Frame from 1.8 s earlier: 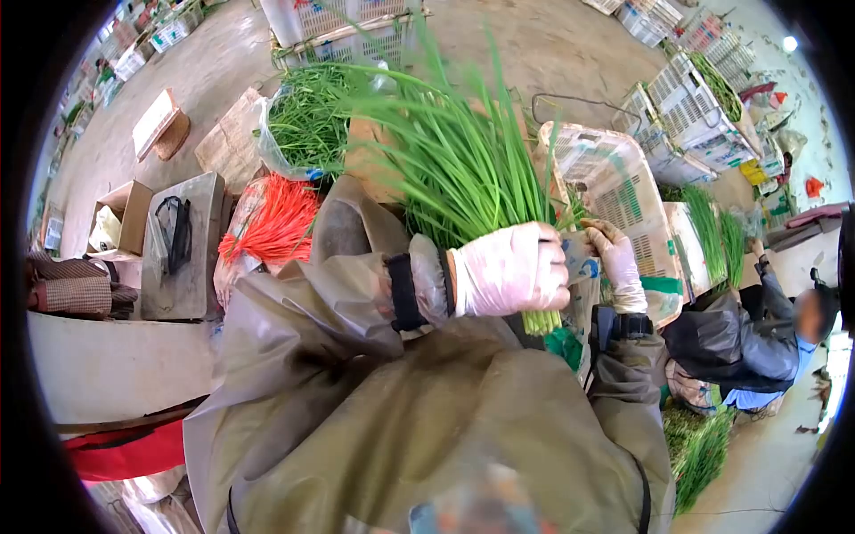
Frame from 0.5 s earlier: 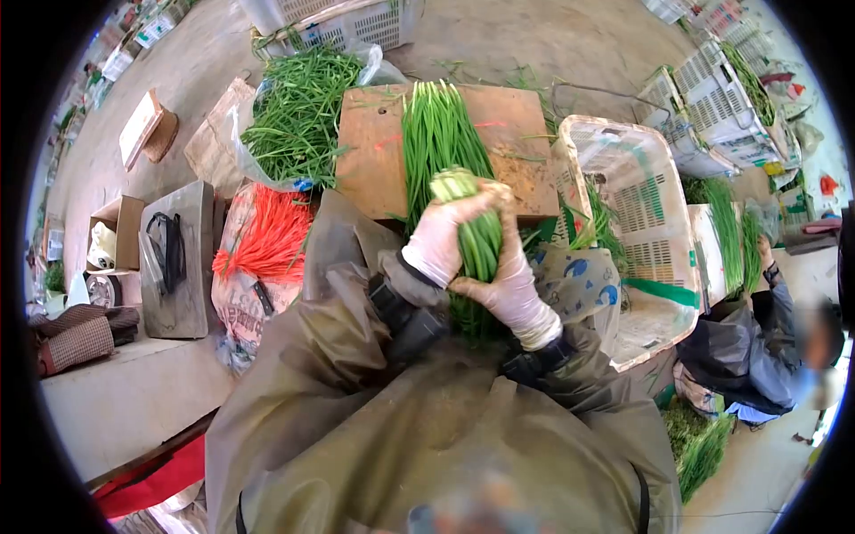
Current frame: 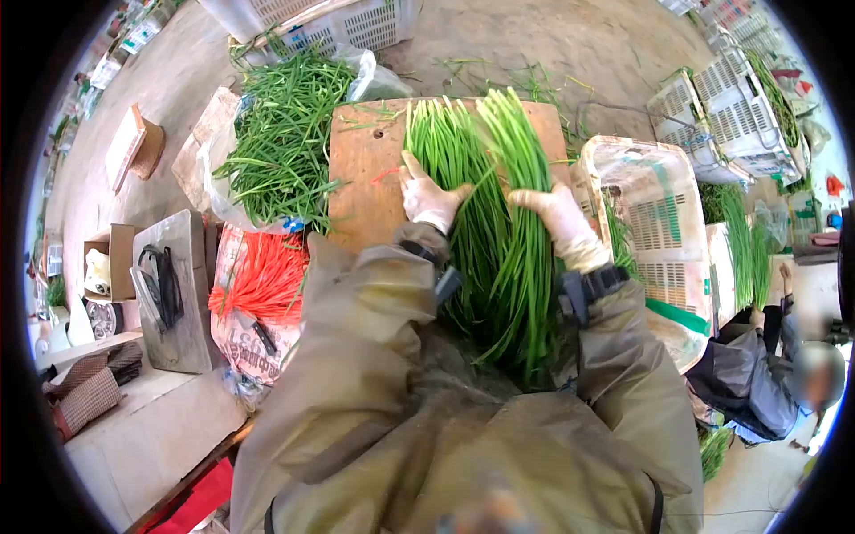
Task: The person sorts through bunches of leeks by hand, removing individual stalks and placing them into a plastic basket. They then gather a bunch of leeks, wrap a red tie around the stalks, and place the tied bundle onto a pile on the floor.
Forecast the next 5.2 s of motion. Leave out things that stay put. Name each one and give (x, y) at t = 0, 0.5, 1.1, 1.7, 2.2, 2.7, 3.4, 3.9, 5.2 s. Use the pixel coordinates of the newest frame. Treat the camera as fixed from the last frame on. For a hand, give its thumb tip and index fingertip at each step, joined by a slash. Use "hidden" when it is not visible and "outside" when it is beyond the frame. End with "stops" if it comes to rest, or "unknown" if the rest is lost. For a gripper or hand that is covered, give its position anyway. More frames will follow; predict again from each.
first handful of green leeks: (528, 207) (445, 159) hidden hidden hidden hidden hidden hidden hidden
large bundle of green leeks: (461, 194) (438, 197) (457, 193) (465, 204) (466, 212) stops
second handful of green leeks: hidden hidden hidden hidden (606, 214) (591, 215) (602, 227) (615, 241) (727, 369)
left hand: (466, 184)/(399, 149) (430, 196)/(409, 166) (466, 186)/(420, 154) (454, 197)/(426, 165) (464, 195)/(437, 168) (429, 200)/(401, 173) (450, 195)/(423, 169) (460, 195)/(429, 159) (480, 235)/(505, 216)
right hand: (514, 193)/(518, 171) (430, 166)/(467, 130) (453, 163)/(469, 144) (614, 234)/(614, 233) (606, 210)/(610, 212) (600, 200)/(614, 193) (613, 209)/(618, 208) (622, 222)/(622, 217) unknown

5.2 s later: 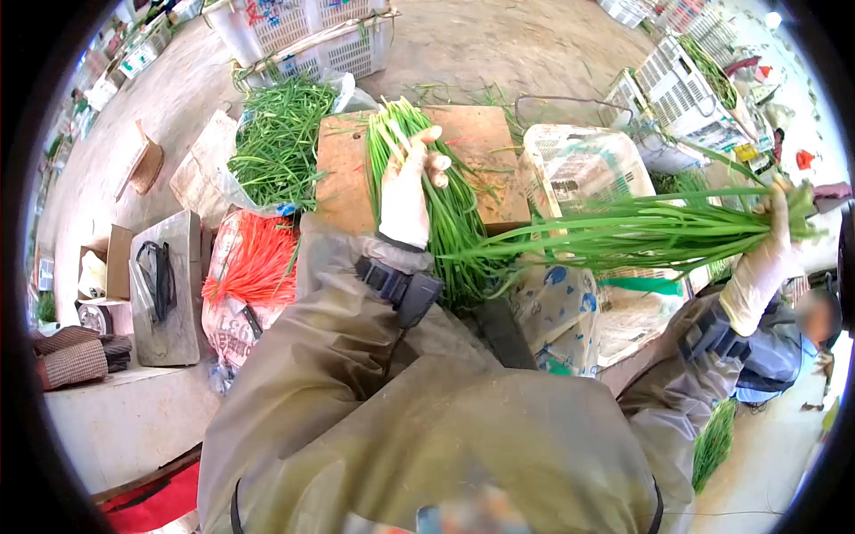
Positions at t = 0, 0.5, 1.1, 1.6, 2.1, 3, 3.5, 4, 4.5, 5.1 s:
second handful of green leeks: (661, 230) (521, 243) (555, 196) (554, 169) (529, 203) (425, 283) (400, 288) (424, 309) (435, 308) (455, 287)
left hand: (418, 138)/(436, 132) (522, 197)/(521, 181) (551, 162)/(558, 162) (516, 147)/(552, 151) (546, 212)/(553, 204) (413, 331)/(425, 313) (397, 348)/(425, 293) (402, 368)/(418, 363) (425, 354)/(429, 338) (435, 348)/(436, 301)
right hand: (776, 186)/(771, 173) (513, 175)/(509, 162) (559, 220)/(574, 179) (541, 160)/(551, 149) (565, 200)/(548, 206) (501, 252)/(492, 254) (532, 285)/(539, 264) (587, 211)/(577, 201) (557, 216)/(552, 212) (591, 224)/(586, 211)

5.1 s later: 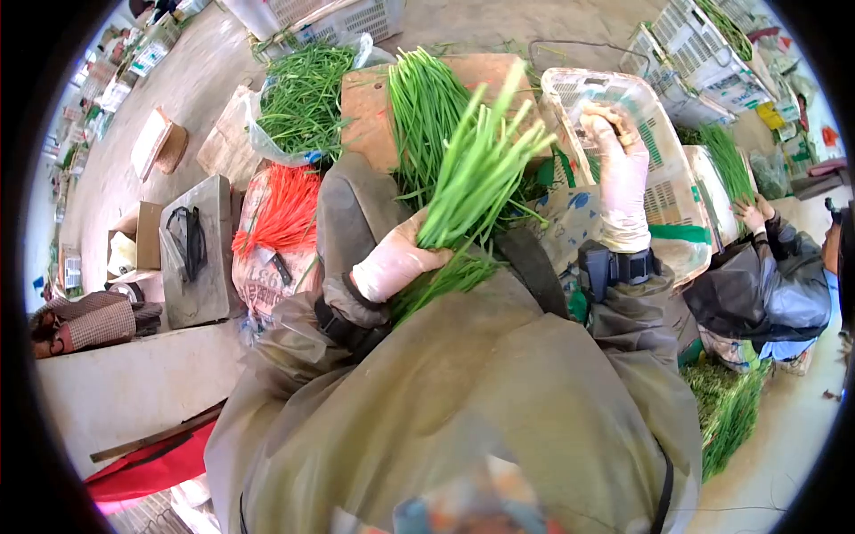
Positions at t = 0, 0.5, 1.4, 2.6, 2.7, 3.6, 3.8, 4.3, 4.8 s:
second handful of green leeks: (470, 187) (443, 198) (468, 209) (549, 205) (545, 206) (503, 211) (490, 225) (496, 218) (467, 205)
left hand: (452, 248)/(454, 203) (435, 249)/(447, 233) (451, 269)/(473, 247) (525, 134)/(528, 134) (529, 141)/(530, 128) (511, 234)/(526, 221) (491, 274)/(530, 212) (506, 251)/(533, 209) (471, 204)/(496, 182)
right hand: (595, 115)/(588, 104) (532, 149)/(519, 151) (545, 122)/(500, 105) (572, 97)/(551, 83) (561, 100)/(543, 92) (604, 106)/(608, 103) (627, 141)/(631, 140) (574, 107)/(518, 114) (617, 118)/(603, 116)

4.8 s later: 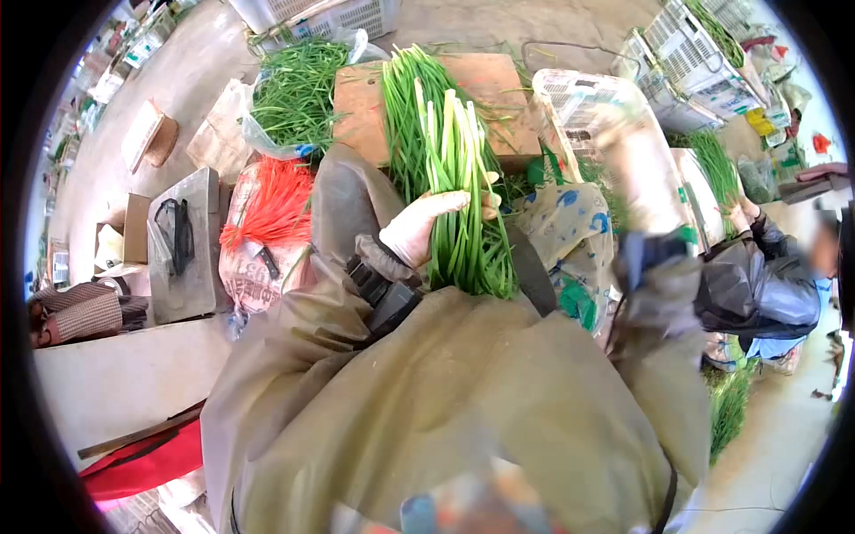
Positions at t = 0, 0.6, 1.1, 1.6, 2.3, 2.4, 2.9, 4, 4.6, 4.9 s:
second handful of green leeks: (461, 194) (475, 197) (485, 196) (505, 186) (487, 180) (488, 179) (473, 203) (456, 198) (447, 207) (455, 203)
left hand: (466, 190)/(489, 173) (490, 196)/(507, 192) (498, 219)/(513, 208) (470, 132)/(484, 126) (480, 118)/(499, 117) (484, 120)/(502, 125) (469, 126)/(480, 125) (397, 85)/(402, 82) (432, 129)/(444, 109) (450, 141)/(462, 128)
right hand: (607, 114)/(594, 113) (534, 163)/(532, 154) (585, 114)/(604, 120) (493, 222)/(491, 197) (484, 91)/(503, 55) (452, 86)/(449, 77) (434, 154)/(441, 121) (629, 117)/(605, 110) (442, 123)/(442, 108) (447, 123)/(448, 98)

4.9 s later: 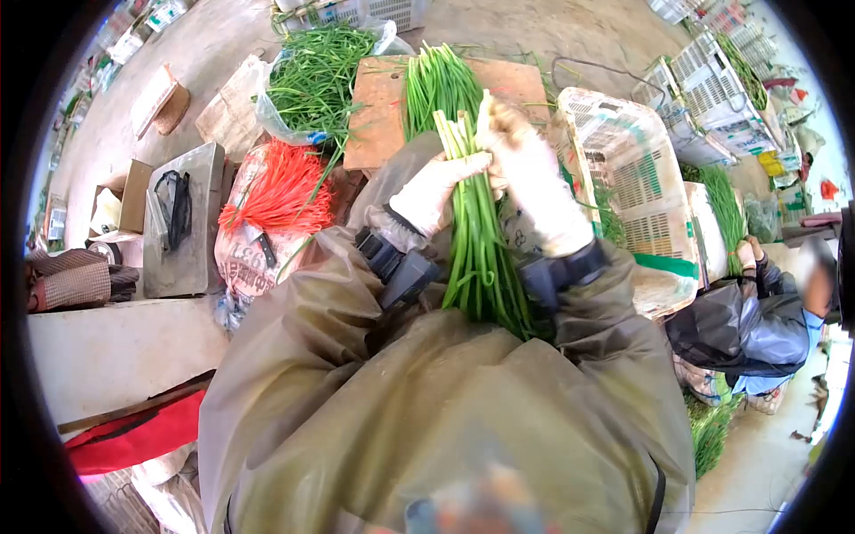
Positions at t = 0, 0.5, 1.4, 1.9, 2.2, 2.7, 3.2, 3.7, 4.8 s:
second handful of green leeks: (478, 220) (482, 213) (441, 112) (440, 169) (434, 203) (413, 126) (435, 156) (524, 111) (561, 129)
single leek stalk: hidden hidden hidden (544, 96) (607, 75) hidden hidden hidden hidden
left hand: (484, 156)/(496, 143) (484, 126)/(497, 136) (313, 5)/outside (408, 69)/(421, 78) (390, 108)/(412, 102) (281, 26)/(295, 21) (407, 109)/(419, 112) (425, 92)/(399, 101) (478, 105)/(483, 101)
right hand: (482, 135)/(484, 108) (473, 87)/(458, 68) (568, 132)/(566, 110) (618, 75)/(602, 64) (768, 149)/(764, 142) (632, 110)/(613, 89) (430, 184)/(453, 130) (503, 66)/(502, 64) (557, 88)/(553, 85)

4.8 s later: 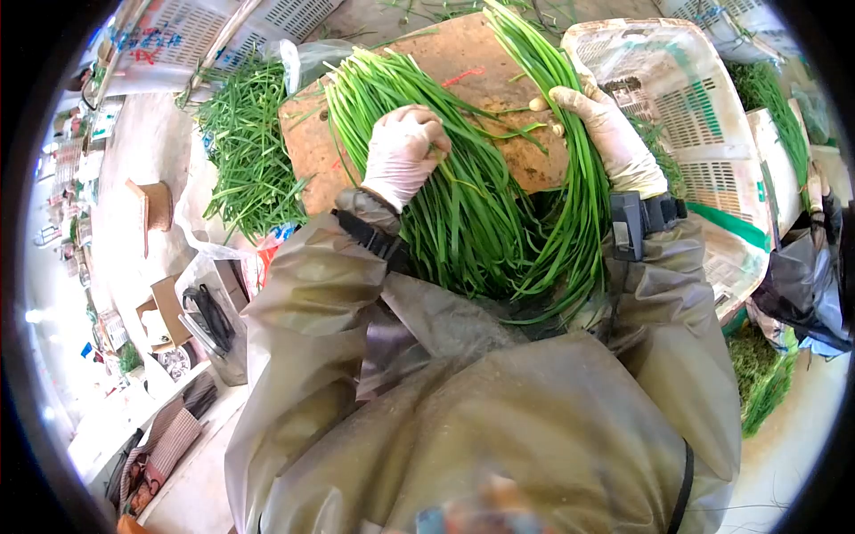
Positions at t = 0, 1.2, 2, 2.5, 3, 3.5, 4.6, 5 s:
large bundle of green leeks: (448, 180) (448, 180) (448, 180) (397, 148) (379, 154) (377, 162) (378, 167) (387, 161)
second handful of green leeks: (581, 167) (415, 139) (485, 161) hidden hidden hidden hidden hidden
left hand: (437, 146)/(440, 140) (287, 212)/(317, 187) unknown
right hand: (556, 86)/(547, 71) (398, 128)/(425, 99) (470, 104)/(473, 93) (399, 92)/(412, 66) (366, 115)/(403, 81) (350, 145)/(400, 80) (362, 143)/(404, 81) (364, 143)/(406, 80)

